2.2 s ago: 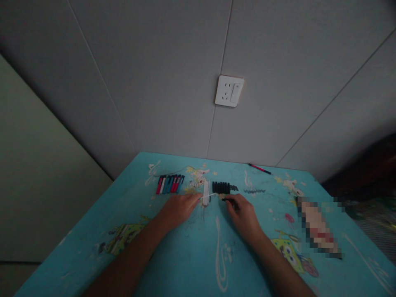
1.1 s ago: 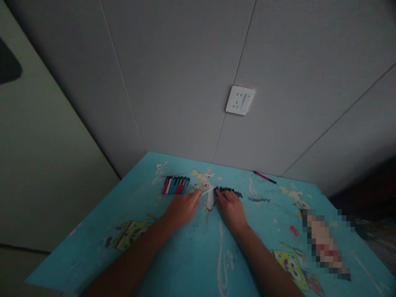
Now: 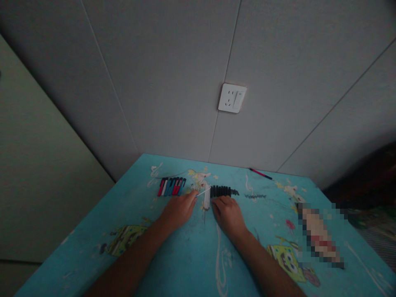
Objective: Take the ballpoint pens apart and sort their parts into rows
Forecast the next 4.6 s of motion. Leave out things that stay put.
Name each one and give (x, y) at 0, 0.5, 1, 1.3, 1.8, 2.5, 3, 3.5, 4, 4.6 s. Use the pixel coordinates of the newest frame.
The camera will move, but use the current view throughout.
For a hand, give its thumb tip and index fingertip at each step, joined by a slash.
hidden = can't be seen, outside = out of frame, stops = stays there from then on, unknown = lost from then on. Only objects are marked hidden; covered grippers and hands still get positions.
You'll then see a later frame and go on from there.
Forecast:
blue pen barrel with black clicker: hidden hidden hidden hidden (200, 207) (195, 197) (196, 199) (198, 203) (199, 205) (203, 207)
white ink refill: (201, 193) (202, 195) (205, 196) (205, 196) (212, 205) (219, 195) (214, 191) (211, 194) stops
left hand: (196, 199)/(198, 196) (196, 201)/(198, 197) (198, 203)/(199, 199) (197, 203)/(200, 199) (200, 209)/(205, 204) (197, 201)/(201, 194) (198, 202)/(200, 196) (200, 206)/(202, 203) (200, 207)/(204, 201) (202, 210)/(207, 204)
right hand: (215, 205)/(212, 203) (244, 192)/(243, 189) (241, 193)/(239, 191) (244, 194)/(241, 191) (219, 207)/(215, 201) (228, 199)/(225, 197) (222, 205)/(218, 200) (211, 204)/(208, 198) (207, 209)/(205, 207) (209, 210)/(206, 205)

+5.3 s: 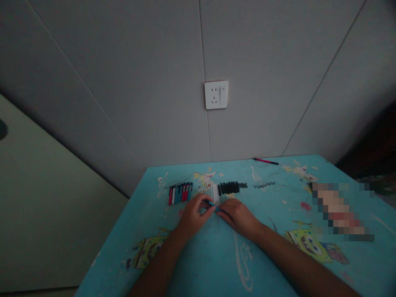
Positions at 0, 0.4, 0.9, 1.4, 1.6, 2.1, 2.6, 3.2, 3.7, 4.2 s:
blue pen barrel with black clicker: (212, 205) (211, 205) (198, 195) (196, 193) (196, 193) (196, 193) (197, 194) (204, 197) (210, 203) (211, 203)
left hand: (213, 208)/(212, 201) (213, 206)/(211, 198) (202, 196)/(202, 186) (201, 195)/(200, 185) (201, 194)/(201, 185) (201, 194)/(198, 182) (201, 195)/(199, 183) (209, 202)/(214, 199) (217, 211)/(220, 209) (217, 211)/(220, 210)
right hand: (219, 214)/(219, 213) (219, 216)/(218, 214) (228, 241)/(227, 229) (226, 228)/(228, 227) (225, 227)/(225, 225) (226, 225)/(226, 223) (226, 221)/(226, 224) (222, 213)/(221, 212) stops

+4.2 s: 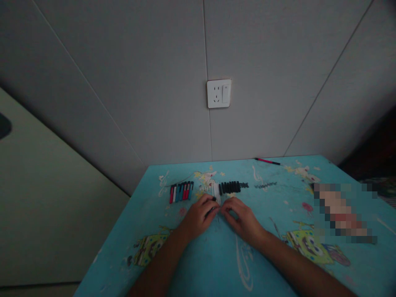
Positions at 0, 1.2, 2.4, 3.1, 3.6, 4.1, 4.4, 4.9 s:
blue pen barrel with black clicker: (212, 202) (212, 202) (210, 200) (207, 197) (200, 186) (198, 186) (199, 187) (204, 188)
left hand: (218, 210)/(221, 209) (218, 212)/(220, 209) (218, 210)/(219, 205) (213, 206)/(215, 200) (206, 191)/(207, 187) (206, 191)/(207, 187) (207, 192)/(208, 188) (209, 192)/(209, 192)

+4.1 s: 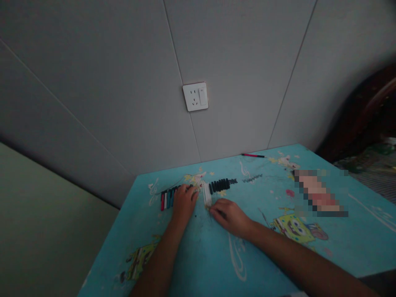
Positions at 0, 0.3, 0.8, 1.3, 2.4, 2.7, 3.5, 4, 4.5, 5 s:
blue pen barrel with black clicker: (189, 189) (190, 189) (195, 190) (194, 189) (189, 191) (196, 197) (206, 201) (162, 193) (155, 199) (158, 198)
left hand: (197, 192)/(197, 188) (198, 193)/(198, 189) (199, 193)/(200, 193) (199, 192)/(199, 192) (195, 194)/(200, 186) (197, 196)/(193, 185) (208, 206)/(206, 193) (166, 192)/(165, 185) (160, 194)/(154, 191) (164, 194)/(156, 192)

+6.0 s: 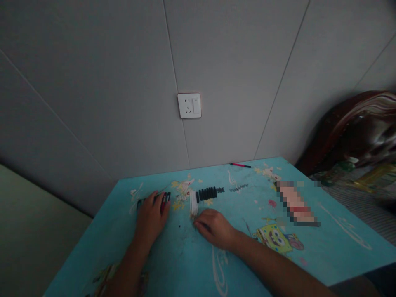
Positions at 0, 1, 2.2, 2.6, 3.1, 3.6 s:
right hand: (197, 225)/(197, 229) (197, 224)/(197, 228) (216, 203)/(213, 202) (257, 213)/(252, 205) (297, 223)/(304, 213) (298, 221)/(303, 212)

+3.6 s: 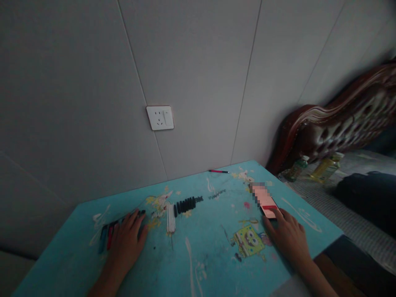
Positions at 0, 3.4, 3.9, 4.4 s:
right hand: (269, 218)/(272, 209) (272, 217)/(275, 203) (241, 190)/(238, 183) (226, 174)/(228, 169)

